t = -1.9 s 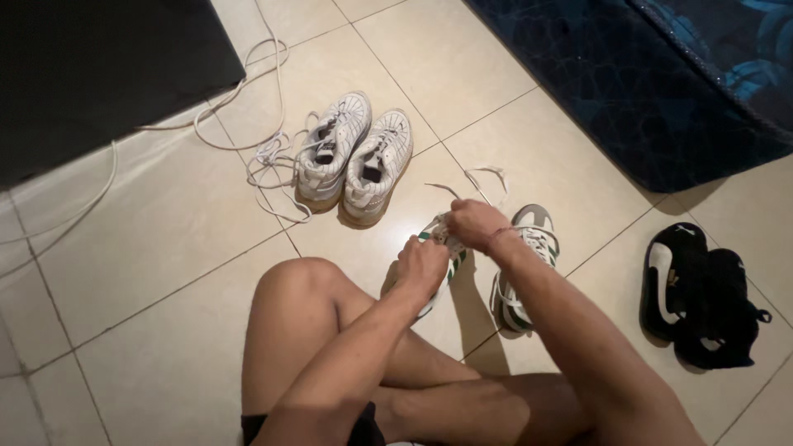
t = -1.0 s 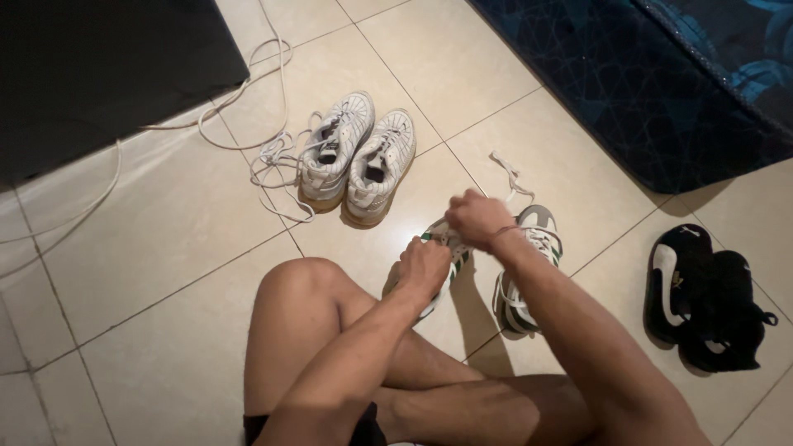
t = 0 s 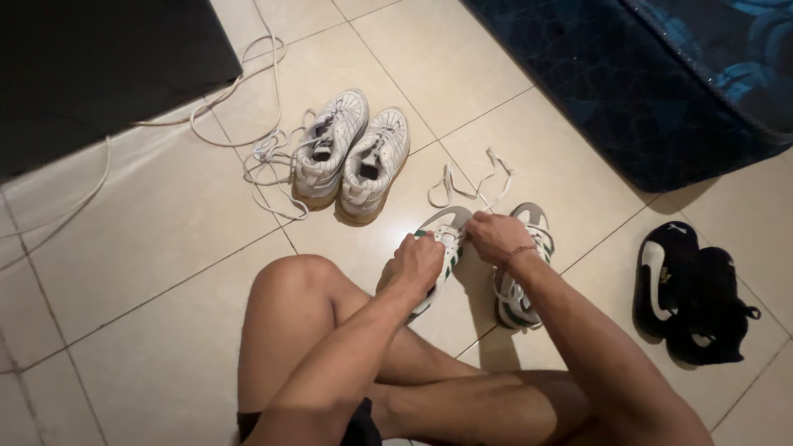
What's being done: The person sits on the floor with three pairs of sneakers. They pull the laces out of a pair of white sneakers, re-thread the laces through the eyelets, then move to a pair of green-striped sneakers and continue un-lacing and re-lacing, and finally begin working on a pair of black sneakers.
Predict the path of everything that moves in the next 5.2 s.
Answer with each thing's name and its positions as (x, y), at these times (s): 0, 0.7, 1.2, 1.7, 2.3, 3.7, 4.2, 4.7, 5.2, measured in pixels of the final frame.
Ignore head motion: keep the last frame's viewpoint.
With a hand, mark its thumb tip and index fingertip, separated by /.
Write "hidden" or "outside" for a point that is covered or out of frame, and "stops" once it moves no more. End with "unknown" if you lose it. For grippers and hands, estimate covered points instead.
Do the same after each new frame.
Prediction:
white sneaker with green stripes: (437, 253) (430, 257) (438, 263) (409, 265) stops
white shoelace: (476, 195) (465, 196) (466, 196) (460, 212) (452, 219) (463, 226) (465, 228) (486, 207) (479, 197)
left hand: (429, 253)/(428, 249) (420, 256)/(425, 251) (422, 253)/(431, 248) (443, 269)/(444, 266) (441, 278)/(439, 270) (440, 275)/(437, 271) (442, 274)/(438, 269) (444, 285)/(439, 273) (444, 277)/(434, 270)
right hand: (472, 233)/(474, 232) (472, 223)/(461, 217) (477, 212)/(475, 212) (457, 237)/(457, 231) (465, 277)/(461, 269) (453, 267)/(436, 255) (451, 264)/(442, 250) (519, 164)/(500, 158) (471, 233)/(462, 223)

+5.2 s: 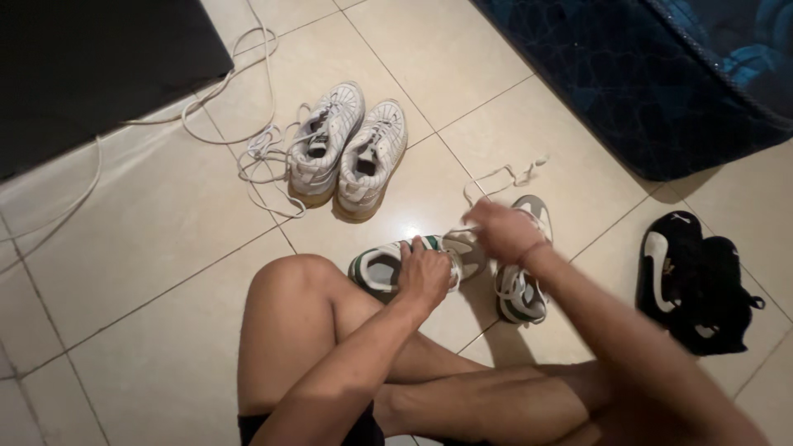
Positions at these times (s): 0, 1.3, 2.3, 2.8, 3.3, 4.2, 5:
white sneaker with green stripes: (419, 264) (419, 218) (448, 165) (445, 182) (474, 162) (524, 175) (524, 175)
white sneaker with green stripes: (523, 263) (523, 263) (523, 263) (523, 263) (523, 263) (499, 255) (490, 260)
white shoelace: (486, 193) (485, 164) (478, 9) (406, 135) (417, 131) (475, 181) (475, 181)
white shoelace: (515, 273) (515, 273) (515, 273) (515, 273) (515, 273) (523, 239) (511, 250)
left hand: (450, 275)/(440, 268) (412, 241)/(399, 212) (391, 119)/(362, 78) (395, 166)/(395, 171) (413, 189)/(421, 168) (516, 255)/(513, 250) (515, 291)/(517, 254)
right hand: (477, 231)/(468, 220) (490, 193)/(491, 172) (515, 27)/(519, 22) (455, 177)/(466, 132) (487, 161)/(489, 139) (520, 254)/(524, 257) (506, 262)/(504, 266)

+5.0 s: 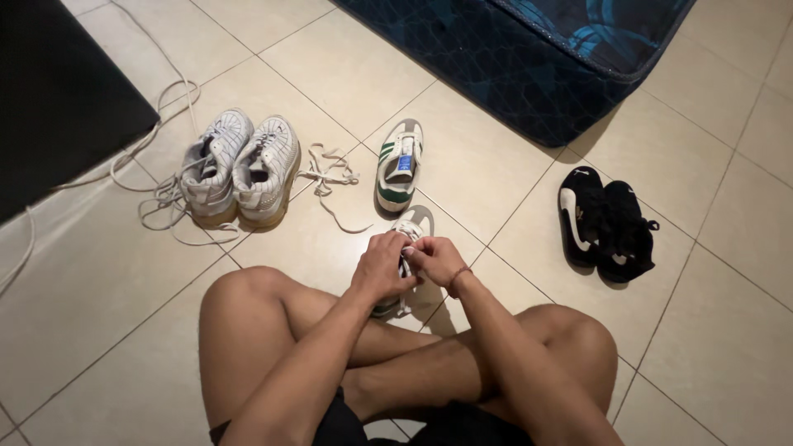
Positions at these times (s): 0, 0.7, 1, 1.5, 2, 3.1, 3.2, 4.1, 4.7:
white sneaker with green stripes: (404, 256) (394, 261) (392, 258) (395, 255) (398, 257) (383, 256) (385, 255) (392, 254) (392, 256)
white shoelace: (408, 240) (391, 247) (391, 242) (389, 233) (414, 224) (374, 235) stops
left hand: (415, 276)/(409, 242) (399, 276)/(393, 228) (403, 274)/(394, 223) (405, 266)/(390, 218) (411, 275)/(395, 222) (361, 219)/(370, 206) (379, 244)/(382, 222) (378, 250)/(379, 252) (371, 257)/(377, 258)
right hand: (407, 252)/(408, 257) (399, 262)/(401, 264) (409, 245)/(404, 254) (389, 259)/(392, 258) (480, 202)/(476, 195) (386, 234)/(382, 230) (384, 248)/(384, 243) (401, 243)/(399, 241) (408, 237)/(407, 237)

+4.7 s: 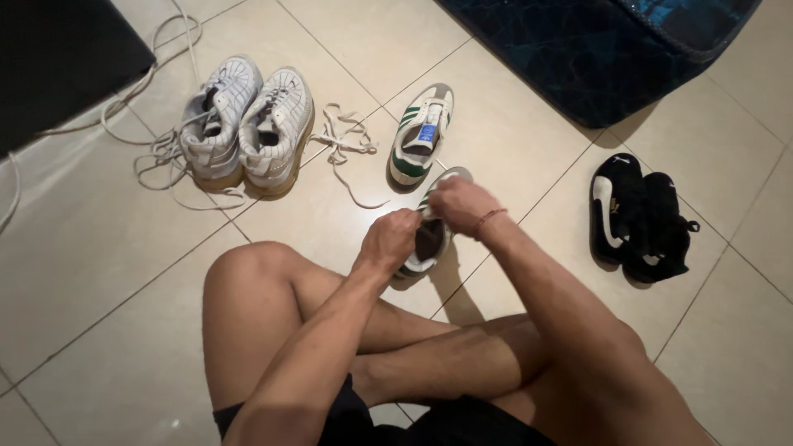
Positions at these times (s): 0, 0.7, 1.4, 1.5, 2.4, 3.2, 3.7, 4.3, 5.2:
white sneaker with green stripes: (430, 225) (432, 225) (427, 232) (428, 232) (427, 235) (429, 234) (426, 235) (421, 239) (418, 228)
white shoelace: (436, 204) (451, 205) (433, 210) (442, 212) (437, 217) (455, 214) (444, 210) (431, 216) (427, 220)
left hand: (406, 225)/(412, 226) (404, 224)/(412, 224) (410, 224)/(418, 223) (410, 224)/(416, 226) (410, 227)/(416, 229) (405, 229)/(411, 232) (412, 228)/(416, 228) (408, 225)/(416, 222) (410, 242)/(411, 235)
right hand: (446, 206)/(445, 206) (500, 148)/(494, 145) (439, 214)/(439, 218) (445, 216)/(450, 213) (434, 221)/(436, 220) (509, 186)/(511, 182) (435, 220)/(435, 216) (430, 212)/(431, 209) (430, 212)/(427, 221)

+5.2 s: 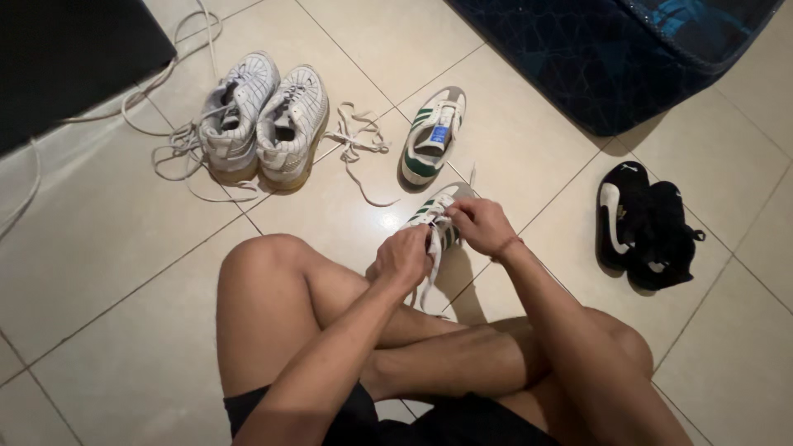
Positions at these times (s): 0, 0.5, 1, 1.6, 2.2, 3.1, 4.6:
white sneaker with green stripes: (429, 233) (429, 234) (432, 238) (424, 233) (430, 235) (416, 240) (411, 240)
white shoelace: (439, 225) (441, 222) (449, 228) (455, 210) (452, 222) (431, 233) (428, 221)
right hand: (442, 218)/(438, 227) (439, 220)/(440, 233) (464, 217)/(475, 221) (484, 178)/(476, 204) (468, 226)/(463, 222) (461, 224)/(438, 232) (433, 215)/(437, 219)

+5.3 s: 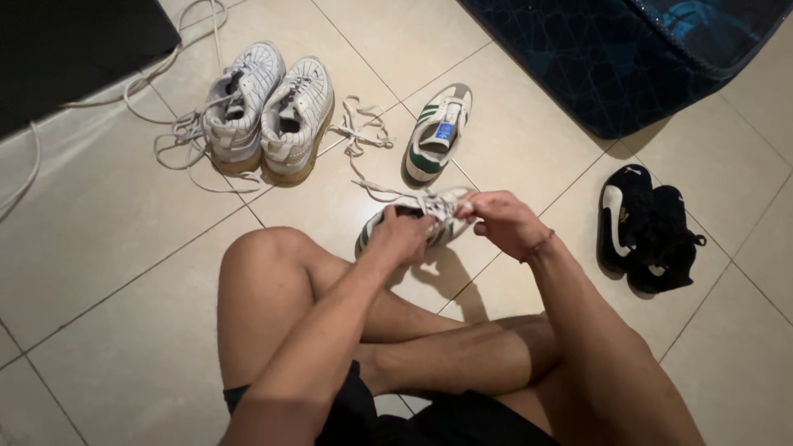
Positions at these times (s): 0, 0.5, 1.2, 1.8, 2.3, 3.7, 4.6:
left hand: (416, 255)/(427, 231) (415, 245)/(428, 233) (416, 247)/(419, 232) (417, 245)/(419, 235) (420, 241)/(420, 234) (430, 232)/(436, 213) (420, 250)/(424, 242)
right hand: (475, 201)/(459, 210) (487, 190)/(467, 199) (523, 209)/(555, 201) (440, 217)/(454, 234) (492, 179)/(485, 192) (457, 181)/(457, 184) (457, 203)/(455, 198)

